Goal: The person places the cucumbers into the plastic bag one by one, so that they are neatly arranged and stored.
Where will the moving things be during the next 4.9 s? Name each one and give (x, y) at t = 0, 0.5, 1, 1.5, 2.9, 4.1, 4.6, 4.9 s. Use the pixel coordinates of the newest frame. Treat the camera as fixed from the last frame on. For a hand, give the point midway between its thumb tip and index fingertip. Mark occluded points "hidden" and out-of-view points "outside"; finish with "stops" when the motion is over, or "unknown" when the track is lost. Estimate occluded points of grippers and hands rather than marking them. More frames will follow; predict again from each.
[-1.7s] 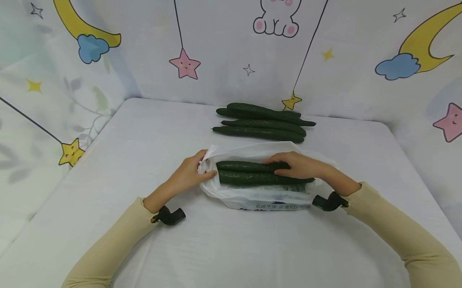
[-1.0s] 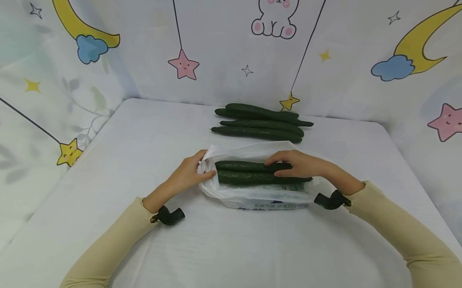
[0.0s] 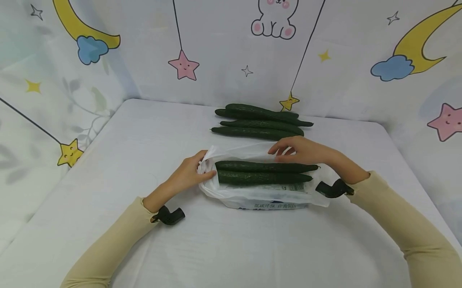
right hand: (276, 157) (281, 144) (286, 131) (285, 125) (275, 114) (269, 114) stops

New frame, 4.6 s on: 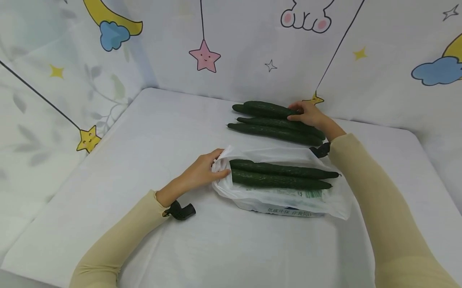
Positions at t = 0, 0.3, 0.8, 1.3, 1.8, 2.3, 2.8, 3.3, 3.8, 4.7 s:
thick dark green cucumber: (284, 113) (285, 113) (286, 114) (286, 114) (288, 113) (292, 112) (292, 112) (295, 115) (288, 121) (280, 132)
right hand: (290, 112) (290, 112) (289, 113) (291, 113) (294, 112) (298, 112) (300, 112) (302, 115) (298, 120) (292, 132)

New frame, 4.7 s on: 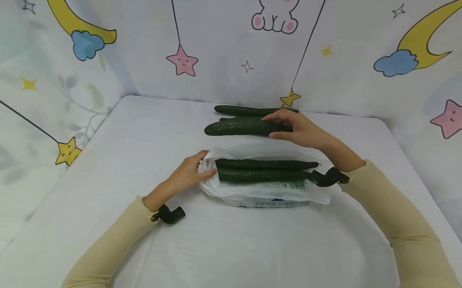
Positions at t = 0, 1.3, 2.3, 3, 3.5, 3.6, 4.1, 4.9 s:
thick dark green cucumber: (256, 128) (251, 162) (264, 172) (266, 180) (267, 184) (267, 186) stops
right hand: (269, 128) (265, 162) (272, 172) (273, 179) (273, 185) (274, 187) stops

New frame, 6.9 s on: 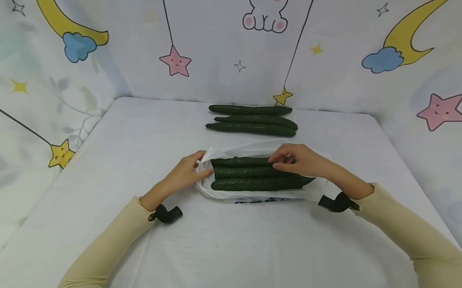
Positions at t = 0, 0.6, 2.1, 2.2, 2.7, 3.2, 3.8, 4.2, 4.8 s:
right hand: (275, 165) (280, 148) (273, 129) (272, 128) (269, 126) (266, 127) (266, 130) (266, 131) (264, 134)

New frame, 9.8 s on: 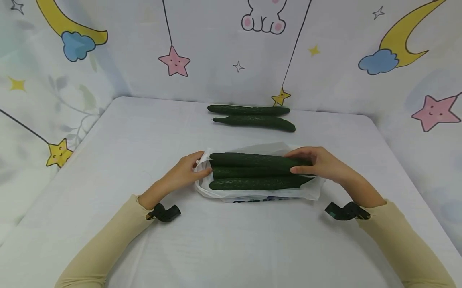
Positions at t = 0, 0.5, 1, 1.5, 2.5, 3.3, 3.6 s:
right hand: (290, 164) (288, 167) (284, 164) (282, 163) (286, 158) (287, 151) (286, 145)

